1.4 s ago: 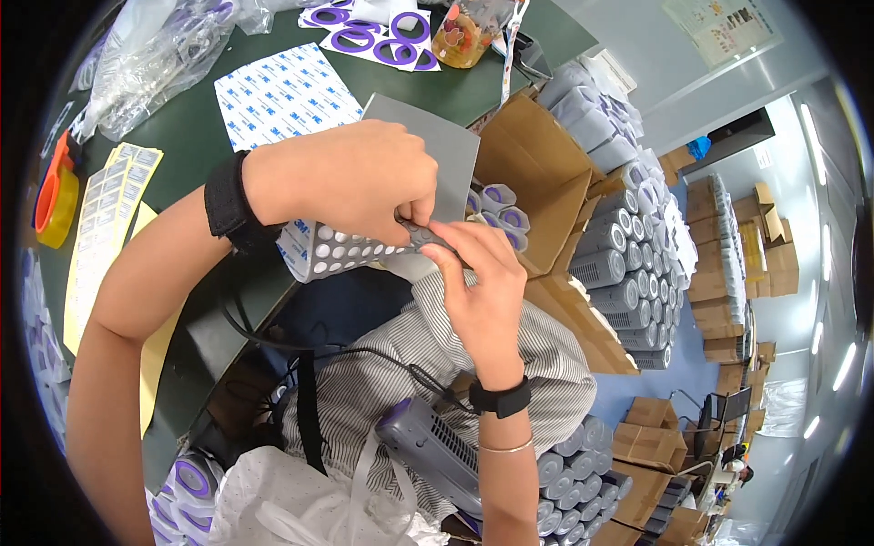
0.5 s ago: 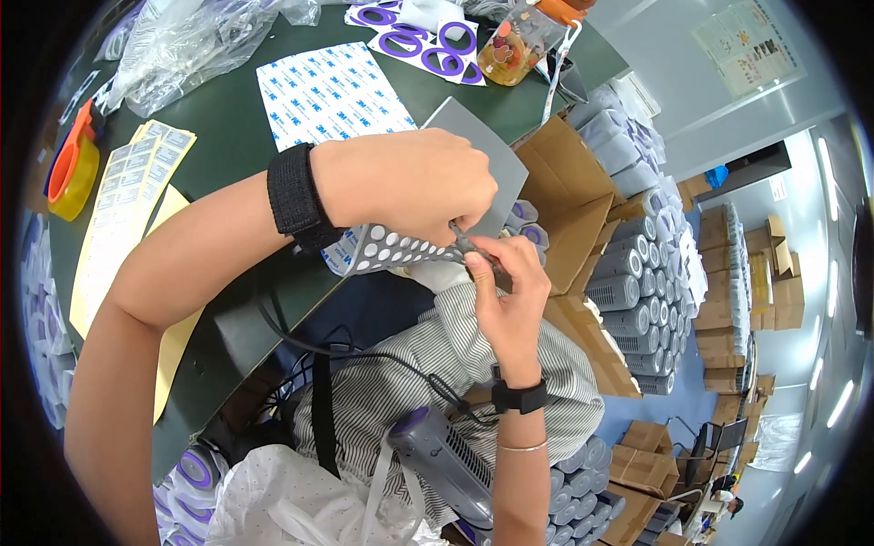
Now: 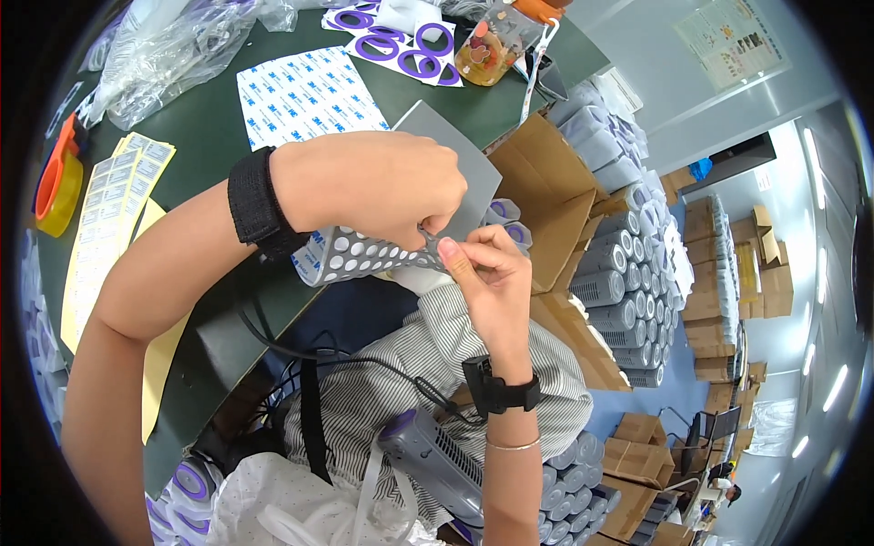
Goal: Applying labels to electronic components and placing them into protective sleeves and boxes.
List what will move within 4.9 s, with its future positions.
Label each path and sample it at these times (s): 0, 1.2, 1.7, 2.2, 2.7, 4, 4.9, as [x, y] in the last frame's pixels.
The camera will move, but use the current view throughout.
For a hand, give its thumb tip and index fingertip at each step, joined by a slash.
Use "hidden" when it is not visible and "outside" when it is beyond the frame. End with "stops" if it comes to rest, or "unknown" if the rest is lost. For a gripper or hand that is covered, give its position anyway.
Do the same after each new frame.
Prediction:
grey sheet of round adhesive pads: [417, 198] [395, 203] [399, 197] [391, 201] [350, 142] [294, 173] [294, 173]
grey tower fan with purple top: [437, 467] [437, 467] [437, 467] [437, 467] [453, 475] [456, 478] [458, 483]
left hand: [420, 230]/[401, 210] [396, 219]/[391, 201] [398, 217]/[407, 205] [389, 204]/[391, 182] [332, 114]/[353, 85] [384, 433]/[429, 410] [384, 435]/[393, 410]
right hand: [439, 245]/[440, 242] [436, 212]/[419, 235] [458, 231]/[437, 231] [476, 277]/[489, 255] [472, 500]/[481, 491] [432, 463]/[442, 451] [404, 464]/[412, 446]

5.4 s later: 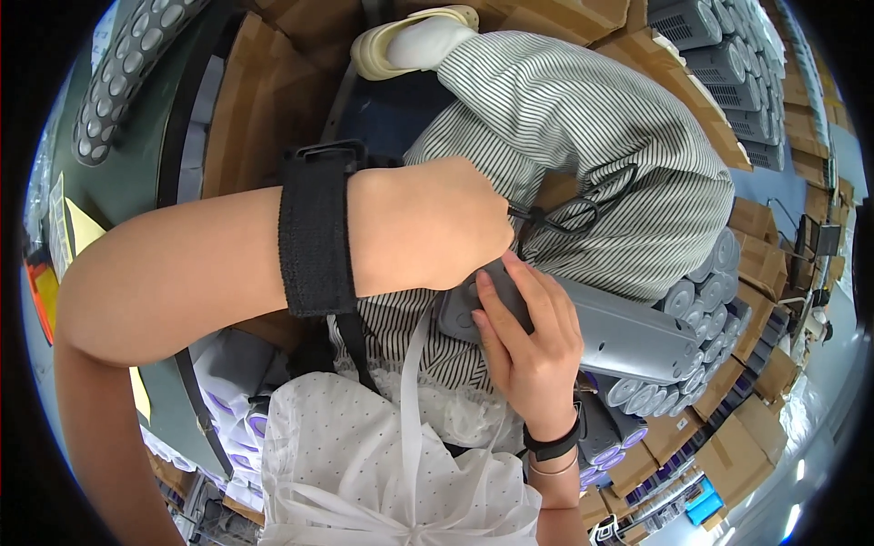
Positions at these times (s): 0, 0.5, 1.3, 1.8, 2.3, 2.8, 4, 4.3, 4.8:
grey tower fan with purple top: [580, 325] [550, 332] [575, 336] [575, 335] [575, 336] [568, 337] [569, 327] stops
left hand: [458, 272]/[442, 244] [441, 311]/[424, 259] [443, 305]/[427, 250] [440, 304]/[422, 249] [442, 303]/[424, 247] [430, 304]/[414, 247] [435, 288]/[422, 238] stops
right hand: [485, 315]/[488, 281] [659, 354]/[665, 342] [667, 361]/[681, 356] [670, 360]/[682, 352] [663, 370]/[669, 376] [650, 383]/[659, 388] [646, 376]/[667, 377] [645, 374]/[667, 372] [653, 375]/[665, 369]

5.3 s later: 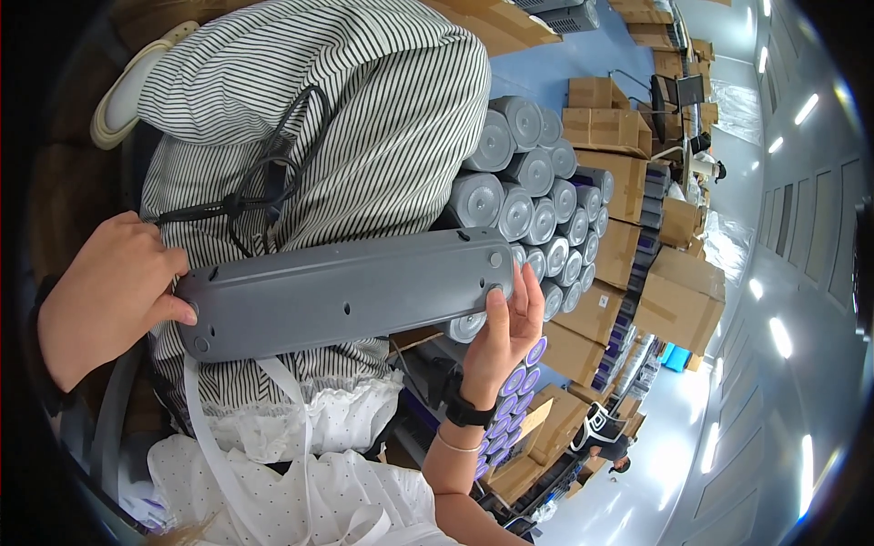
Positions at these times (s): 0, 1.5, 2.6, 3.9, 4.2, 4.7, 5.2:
grey tower fan with purple top: [344, 292] [294, 314] [289, 321] [271, 321] [239, 329] [320, 318] [331, 325]
right hand: [495, 293]/[509, 268] [403, 331]/[446, 320] [240, 373]/[233, 334] [240, 351]/[227, 341] [273, 429]/[261, 402] [290, 423]/[300, 402] [311, 441]/[322, 414]

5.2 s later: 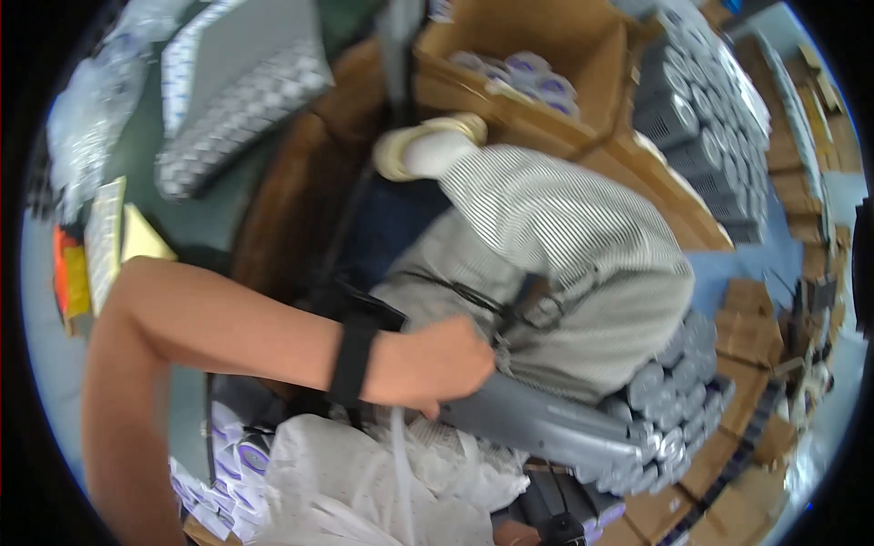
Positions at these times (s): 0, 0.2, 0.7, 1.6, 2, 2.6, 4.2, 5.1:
grey tower fan with purple top: [539, 420] [533, 432] [492, 391] [445, 503] [475, 466] [569, 467] [569, 467] [487, 391]
empty yellow backing sheet: [143, 243] [143, 243] [143, 243] [151, 310] [192, 350] [413, 411] hidden hidden
left hand: [427, 407]/[469, 362] [460, 384]/[471, 362] [429, 382]/[474, 339] [148, 252]/[146, 230] [147, 447]/[155, 458] [320, 517]/[311, 512] outside/[732, 494] unknown
right hand: [542, 473]/[584, 454] [508, 462]/[552, 437] [460, 530]/[484, 523] outside [447, 482]/[465, 451] [479, 430]/[531, 377] [362, 526]/[359, 514] [478, 429]/[499, 394]

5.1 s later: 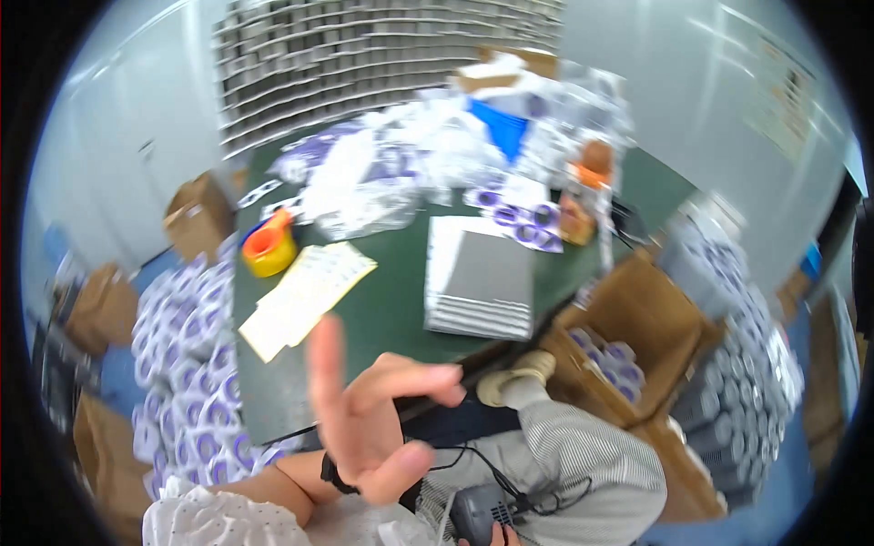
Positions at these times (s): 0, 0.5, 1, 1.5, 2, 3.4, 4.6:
yellow sheets of silver labels: [309, 296] [281, 301] [295, 312] [298, 337] [315, 354] stops
left hand: [412, 469]/[299, 316] [271, 354]/[261, 334] [307, 365]/[303, 339] [327, 397]/[318, 368] [347, 423]/[344, 389] [345, 409]/[342, 393] [354, 387]/[334, 378]
right hand: [465, 540]/[490, 523] [475, 533]/[498, 519] [478, 530]/[498, 518] stops

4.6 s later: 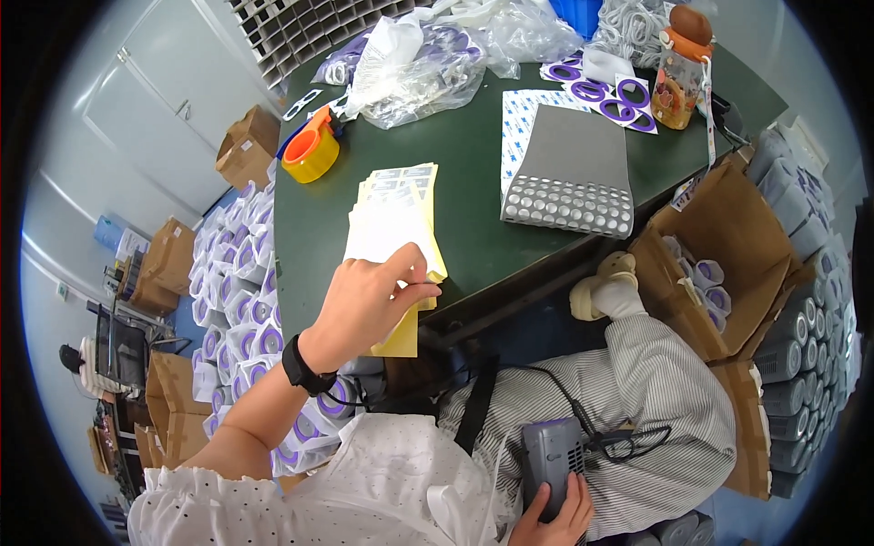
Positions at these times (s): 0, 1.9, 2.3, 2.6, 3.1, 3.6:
grey tower fan with purple top: [556, 485] [557, 485] [556, 485] [557, 485] [555, 493] [568, 502]
small silver label: hidden [417, 285] [416, 286] [417, 285] [432, 298] [431, 441]
left hand: [436, 291]/[411, 280] [435, 284]/[413, 267] [436, 286]/[412, 271] [437, 283]/[414, 270] [432, 320]/[415, 304] [420, 480]/[420, 452]
right hand: [553, 485]/[576, 478] [554, 482]/[579, 476] [554, 482]/[578, 476] [555, 482]/[580, 476] [552, 486]/[571, 480] [533, 507]/[560, 503]

